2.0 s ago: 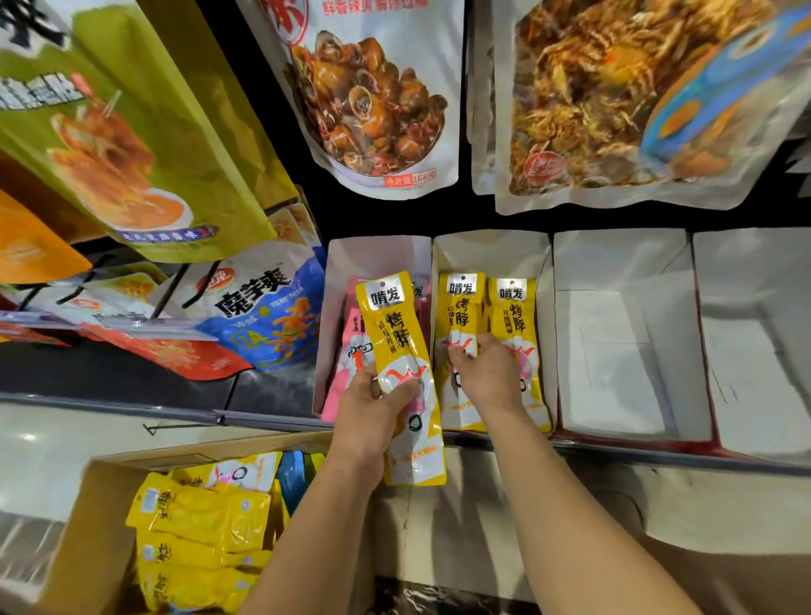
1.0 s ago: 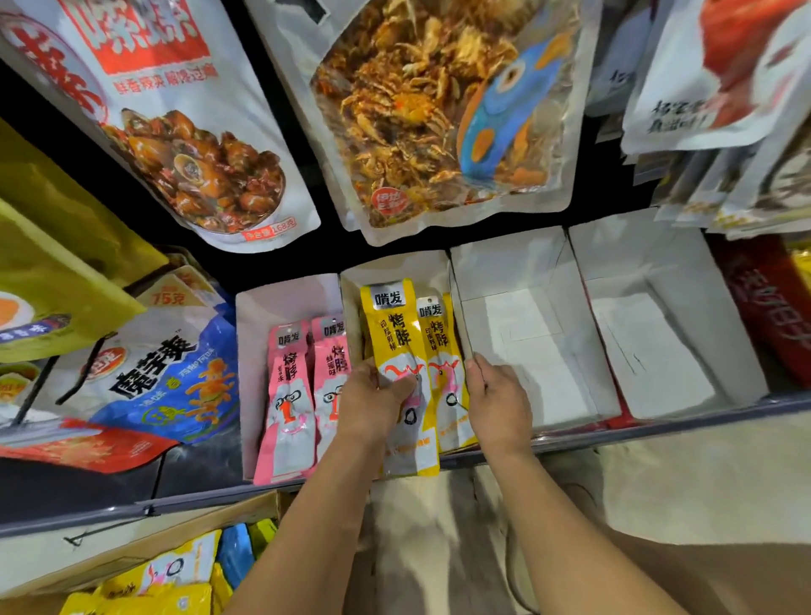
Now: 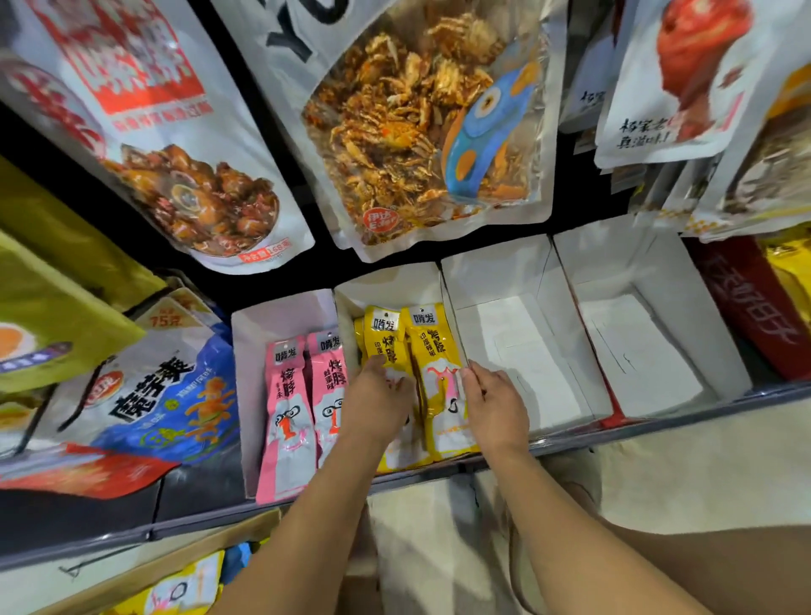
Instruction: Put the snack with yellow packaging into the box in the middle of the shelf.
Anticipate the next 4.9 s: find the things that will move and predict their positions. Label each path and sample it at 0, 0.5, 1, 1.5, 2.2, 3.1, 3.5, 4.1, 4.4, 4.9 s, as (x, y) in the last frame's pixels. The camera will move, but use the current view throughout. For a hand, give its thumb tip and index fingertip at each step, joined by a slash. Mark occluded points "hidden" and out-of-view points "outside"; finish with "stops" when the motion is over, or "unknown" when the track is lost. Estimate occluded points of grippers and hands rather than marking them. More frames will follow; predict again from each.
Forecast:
yellow snack packet: outside outside outside outside outside (147, 609) (271, 506) (338, 432) (326, 434) (335, 428)
yellow snack packet: (171, 592) (171, 592) (171, 592) (171, 592) outside (263, 487) (366, 429) (411, 374) (391, 377) (396, 384)
left hand: (408, 377)/(390, 361) (222, 520)/(209, 527) outside outside outside (135, 603)/(142, 591) (268, 501)/(273, 493) (344, 426)/(344, 417) (330, 425)/(332, 415) (342, 416)/(343, 407)
right hand: (468, 369)/(460, 368) (303, 435)/(310, 415) outside/(164, 602) (154, 610)/(171, 570) outside/(177, 592) (225, 567)/(221, 542) (321, 460)/(343, 438) (404, 385)/(415, 375) (381, 382)/(409, 363) (391, 373)/(406, 394)

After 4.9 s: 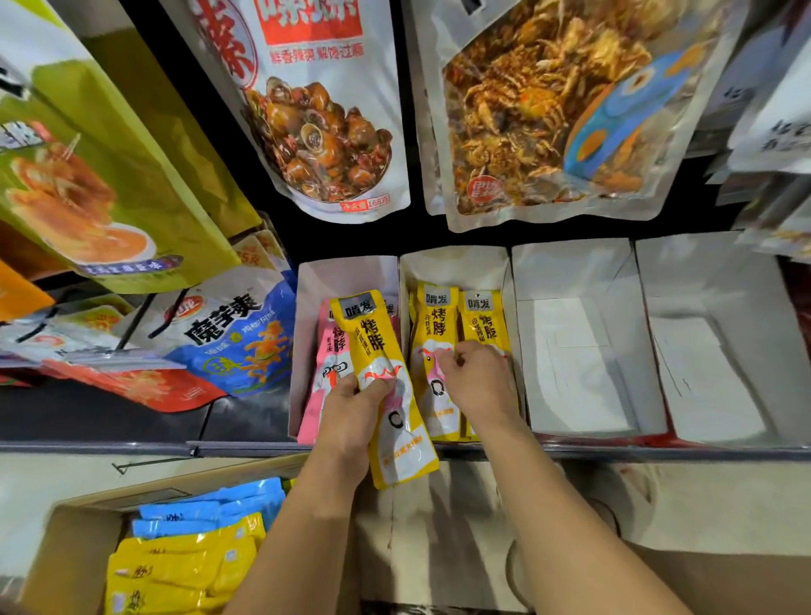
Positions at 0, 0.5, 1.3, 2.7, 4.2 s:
yellow snack packet: (384, 388) (422, 383) (489, 363) (471, 378) (471, 378)
left hand: (393, 378)/(394, 371) (431, 382)/(430, 376) (494, 351)/(473, 339) (193, 523)/(171, 521) (179, 594)/outside
right hand: (442, 347)/(454, 371) (527, 353)/(509, 360) (527, 351)/(510, 362) (304, 448)/(318, 408) (197, 558)/(208, 558)

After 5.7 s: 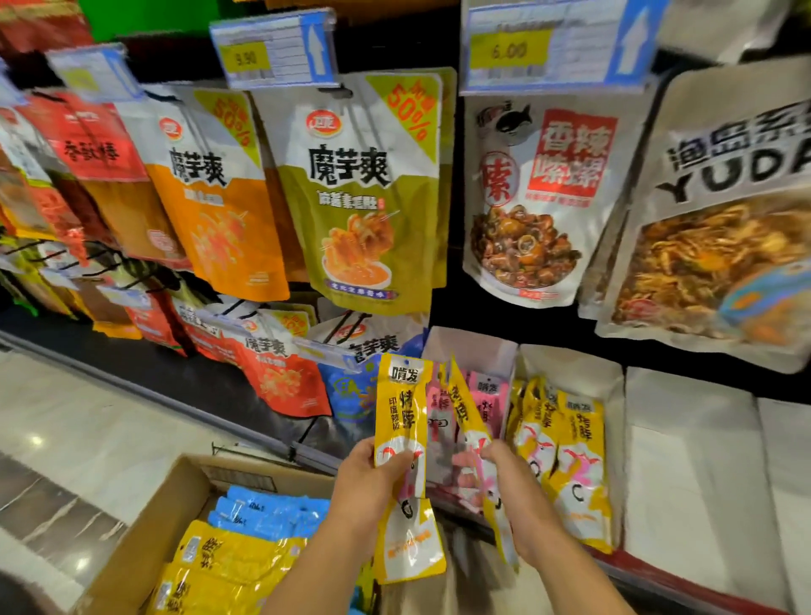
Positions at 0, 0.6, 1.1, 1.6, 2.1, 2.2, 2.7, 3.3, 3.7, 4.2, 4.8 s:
yellow snack packet: (405, 467) (499, 446) (561, 459) (571, 467) (586, 442) stops
yellow snack packet: (482, 463) (600, 456) (653, 466) (666, 467) (631, 458) (613, 453) (545, 439) (538, 441) stops
left hand: (410, 456)/(407, 448) (523, 434)/(516, 425) (576, 437)/(557, 425) (582, 443)/(553, 420) (517, 421)/(505, 408) (504, 433)/(501, 420) (495, 436)/(502, 432) (497, 435)/(496, 426) (462, 419)/(445, 400) (319, 474)/(303, 462) (236, 570)/(195, 578)
right hand: (479, 449)/(461, 447) (589, 440)/(583, 434) (640, 446)/(634, 442) (654, 451)/(648, 451) (622, 434)/(624, 430) (605, 428)/(606, 426) (543, 424)/(553, 437) (532, 426)/(560, 425) (509, 426)/(536, 414) (399, 466)/(417, 434) (269, 538)/(285, 499)

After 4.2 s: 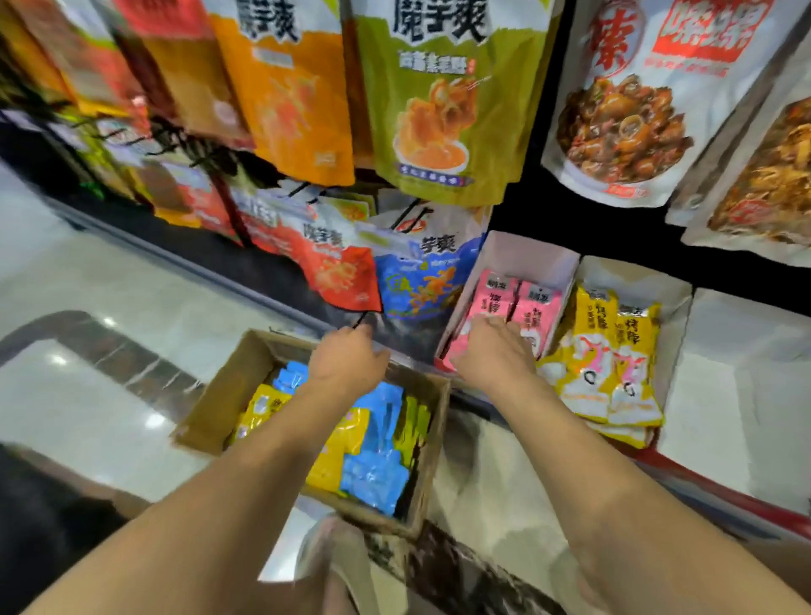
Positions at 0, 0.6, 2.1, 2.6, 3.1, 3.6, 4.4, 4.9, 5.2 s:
yellow snack packet: hidden (284, 449) (280, 439) (286, 357) (363, 353) (471, 350) (633, 350) (649, 364) (647, 360)
yellow snack packet: hidden (300, 413) (327, 402) (364, 352) (436, 355) (529, 356) (718, 391) (733, 394) (707, 378)
left hand: (382, 349)/(366, 340) (306, 419)/(272, 421) (281, 429)/(278, 426) (294, 365)/(292, 345) (368, 358)/(365, 342) (474, 354)/(469, 341) (633, 353)/(624, 340) (659, 364)/(629, 338) (644, 351)/(622, 331)
right hand: (456, 352)/(475, 328) (335, 397)/(347, 370) (360, 416)/(356, 397) (382, 367)/(386, 369) (432, 355)/(426, 364) (526, 357)/(518, 354) (718, 388)/(708, 385) (737, 388)/(725, 388) (713, 371)/(705, 372)

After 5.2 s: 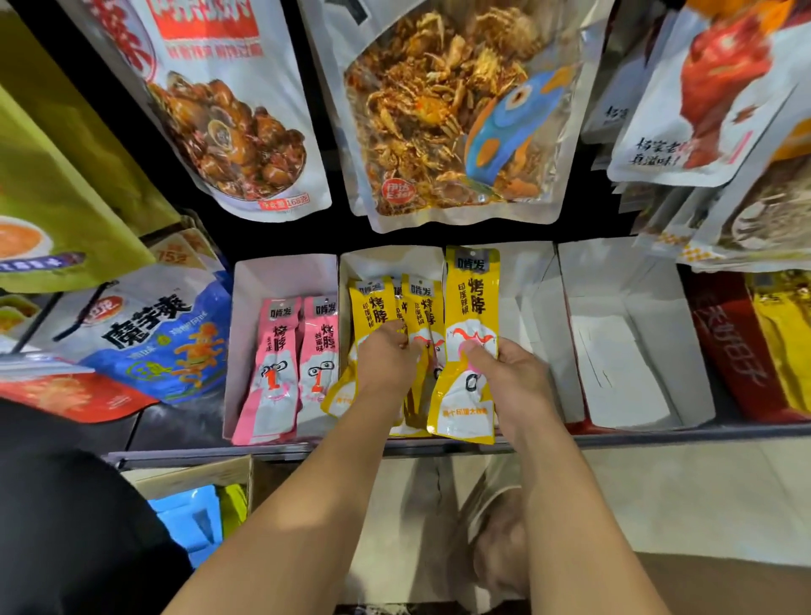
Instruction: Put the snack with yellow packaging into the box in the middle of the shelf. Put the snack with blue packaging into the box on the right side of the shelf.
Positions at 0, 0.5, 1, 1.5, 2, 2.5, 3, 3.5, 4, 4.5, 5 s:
yellow snack packet: (468, 345) (405, 339) (377, 349) stops
blue snack packet: hidden hidden hidden hidden hidden (163, 523) (163, 523) (163, 523) (163, 523) (146, 524) (146, 528)
left hand: (417, 336)/(397, 321) (336, 348)/(337, 350) (340, 350)/(343, 352) (336, 353)/(337, 353) (246, 367)/(233, 356) outside outside (48, 607)/outside (132, 582)/outside outside outside
right hand: (464, 341)/(462, 341) (395, 332)/(399, 337) (368, 340)/(389, 346) (359, 343)/(393, 332) (320, 375)/(352, 347) (126, 461)/(171, 390) (25, 558)/(68, 491) (80, 578)/(105, 522) (132, 566)/(148, 515) (144, 550)/(140, 551) (125, 528)/(119, 520)

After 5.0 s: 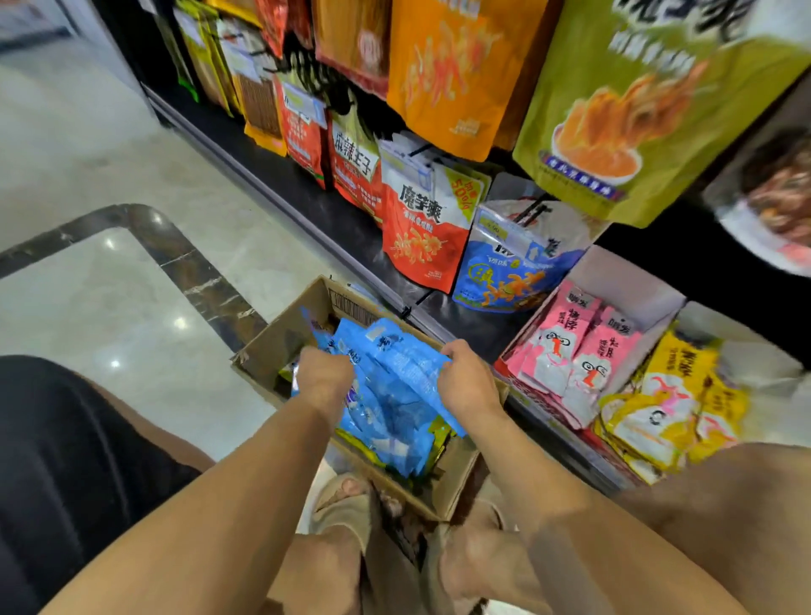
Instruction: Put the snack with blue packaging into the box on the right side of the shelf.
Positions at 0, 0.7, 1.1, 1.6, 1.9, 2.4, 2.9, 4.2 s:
blue snack packet: (348, 387) (474, 380) (604, 429) (706, 499) (753, 506) (799, 511) outside hidden
blue snack packet: (416, 370) (547, 407) (718, 476) outside outside outside outside (805, 515)
left hand: (339, 367)/(337, 364) (460, 342)/(461, 334) (591, 382)/(594, 368) (705, 435)/(710, 427) (751, 441)/(764, 441) (803, 461)/(810, 467) outside (786, 434)/(775, 390)
right hand: (450, 367)/(442, 358) (561, 435)/(581, 410) (738, 507)/(747, 499) outside outside outside outside outside

